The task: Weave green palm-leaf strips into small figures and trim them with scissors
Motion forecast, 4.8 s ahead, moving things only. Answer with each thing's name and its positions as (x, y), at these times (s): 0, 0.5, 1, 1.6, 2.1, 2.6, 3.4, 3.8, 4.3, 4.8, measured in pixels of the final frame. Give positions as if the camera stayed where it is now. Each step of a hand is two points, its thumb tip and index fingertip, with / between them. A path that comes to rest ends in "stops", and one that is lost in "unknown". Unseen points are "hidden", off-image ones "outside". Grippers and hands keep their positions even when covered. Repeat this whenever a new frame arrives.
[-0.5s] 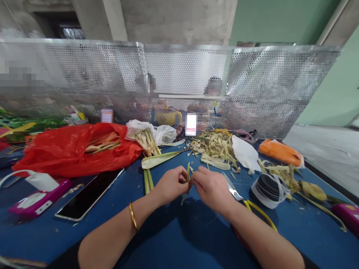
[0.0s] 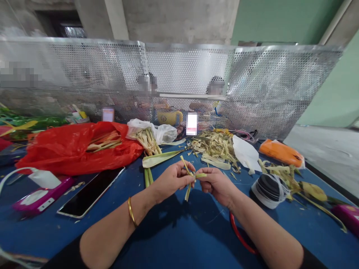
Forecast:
small woven palm-leaf figure: (192, 178) (187, 176) (192, 179) (189, 173) (191, 174) (190, 174) (188, 166) (195, 162) (193, 161) (196, 166)
scissors with red and yellow handles: (234, 226) (234, 226) (234, 226) (234, 226) (234, 226) (234, 226) (242, 205) (239, 181) (216, 179) (215, 181)
left hand: (197, 178)/(194, 173) (192, 183)/(191, 178) (197, 179)/(194, 176) (193, 175)/(192, 173) (195, 174)/(195, 176) (194, 172)/(192, 173) (190, 166)/(189, 166) (200, 159)/(200, 162) (195, 160)/(192, 160) (198, 164)/(196, 165)
right hand: (194, 177)/(197, 179) (195, 177)/(192, 183) (195, 183)/(198, 186) (194, 171)/(196, 171) (197, 171)/(193, 171) (197, 169)/(193, 164) (258, 223)/(248, 194) (227, 187)/(226, 173) (211, 191)/(209, 180) (208, 190)/(206, 184)

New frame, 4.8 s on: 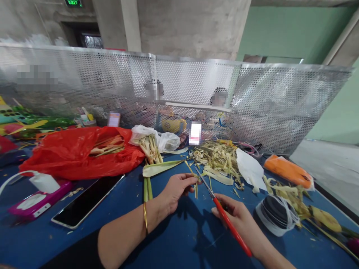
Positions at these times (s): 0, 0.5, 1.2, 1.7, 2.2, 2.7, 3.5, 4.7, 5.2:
small woven palm-leaf figure: (197, 180) (197, 181) (200, 190) (200, 191) (200, 181) (187, 171) (190, 179) (190, 178) (213, 162)
scissors with red and yellow handles: (217, 202) (221, 201) (223, 206) (224, 206) (231, 201) (222, 211) (221, 202) (226, 203) (243, 195)
left hand: (200, 179)/(198, 179) (201, 180)/(199, 180) (204, 186)/(205, 191) (206, 187)/(205, 191) (202, 181)/(202, 179) (189, 167)/(188, 165) (191, 171)/(190, 169) (189, 171)/(191, 170) (213, 158)/(215, 164)
right hand: (209, 209)/(206, 201) (213, 208)/(210, 201) (218, 217)/(214, 212) (219, 218)/(216, 212) (223, 209)/(222, 188) (221, 234)/(214, 203) (220, 214)/(217, 191) (220, 206)/(219, 192) (231, 198)/(230, 184)

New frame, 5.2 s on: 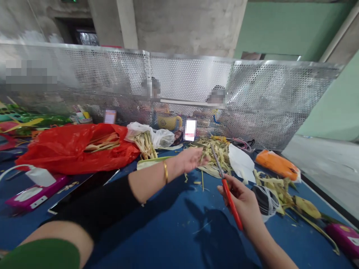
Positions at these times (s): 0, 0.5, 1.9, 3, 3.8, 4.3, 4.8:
scissors with red and yellow handles: (225, 183) (229, 186) (212, 194) (194, 203) stops
broad pale green palm leaf: (151, 162) (151, 162) hidden (164, 190) (182, 175) (178, 179) (181, 176)
left hand: (204, 152)/(205, 158) (211, 266)/(229, 232) unknown
right hand: (216, 187)/(218, 176) (214, 190)/(216, 176) (212, 196)/(212, 184) (171, 198)/(166, 194) (189, 184)/(182, 183) (177, 192)/(177, 183) (175, 194)/(176, 187)

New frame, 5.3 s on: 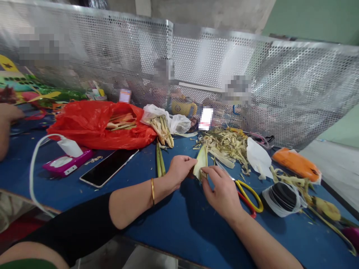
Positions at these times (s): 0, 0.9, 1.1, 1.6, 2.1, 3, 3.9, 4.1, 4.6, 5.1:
broad pale green palm leaf: (201, 162) (207, 166) (207, 164) (214, 166) (216, 168) (224, 171) (207, 167) (205, 165) (198, 162) (204, 191)
long translucent palm-leaf strip: hidden hidden hidden hidden hidden hidden hidden hidden (219, 213) (223, 229)
left hand: (199, 161)/(197, 167) (208, 171)/(208, 170) (200, 168)/(204, 166) (204, 159)/(206, 153) (197, 147)/(197, 156) (200, 151)/(200, 149) (207, 169)/(202, 173) (205, 167)/(201, 170) (204, 163)/(200, 161) (215, 173)/(210, 173)
right hand: (204, 177)/(200, 172) (211, 168)/(208, 169) (213, 168)/(208, 169) (220, 164)/(218, 165) (223, 165)/(223, 166) (236, 160)/(235, 162) (224, 162)/(222, 159) (229, 160)/(227, 161) (217, 177)/(214, 179) (211, 170)/(209, 170)

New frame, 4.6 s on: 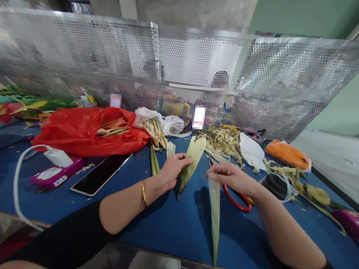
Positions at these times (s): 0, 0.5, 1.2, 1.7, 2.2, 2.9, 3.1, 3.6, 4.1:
broad pale green palm leaf: (191, 161) (199, 189) (196, 192) (199, 193) (208, 171) (267, 160) (245, 179) (204, 193) (202, 188)
long translucent palm-leaf strip: (215, 209) (219, 226) stops
thin palm-leaf strip: hidden hidden hidden hidden (191, 160) (180, 156) (182, 159) hidden hidden
left hand: (197, 161)/(194, 160) (208, 170)/(204, 171) (204, 167)/(200, 169) (203, 166)/(199, 169) (193, 156)/(190, 162) (168, 141)/(167, 144) (174, 144)/(172, 147) (208, 170)/(204, 172) (207, 168)/(203, 171)
right hand: (209, 173)/(207, 176) (203, 168)/(202, 168) (200, 168)/(203, 172) (204, 165)/(203, 168) (218, 163)/(219, 164) (288, 141)/(295, 144) (253, 146)/(254, 147) (207, 167)/(208, 167) (202, 170)/(203, 173)

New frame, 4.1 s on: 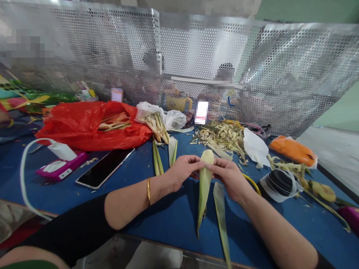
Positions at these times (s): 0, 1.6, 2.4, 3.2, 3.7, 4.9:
broad pale green palm leaf: (205, 183) (261, 155) (203, 185) (183, 180) (185, 181) (184, 188)
narrow green palm-leaf strip: hidden (206, 187) (206, 187) (206, 187) (200, 182) (189, 187)
left hand: (210, 163)/(205, 167) (171, 135)/(171, 136) (214, 169)/(210, 168) (199, 158)/(197, 164) (195, 161)/(199, 165) (204, 164)/(202, 173)
right hand: (205, 166)/(206, 168) (268, 138)/(268, 144) (209, 162)/(212, 166) (215, 166)/(209, 162) (210, 166)/(205, 167) (210, 167)/(213, 169)

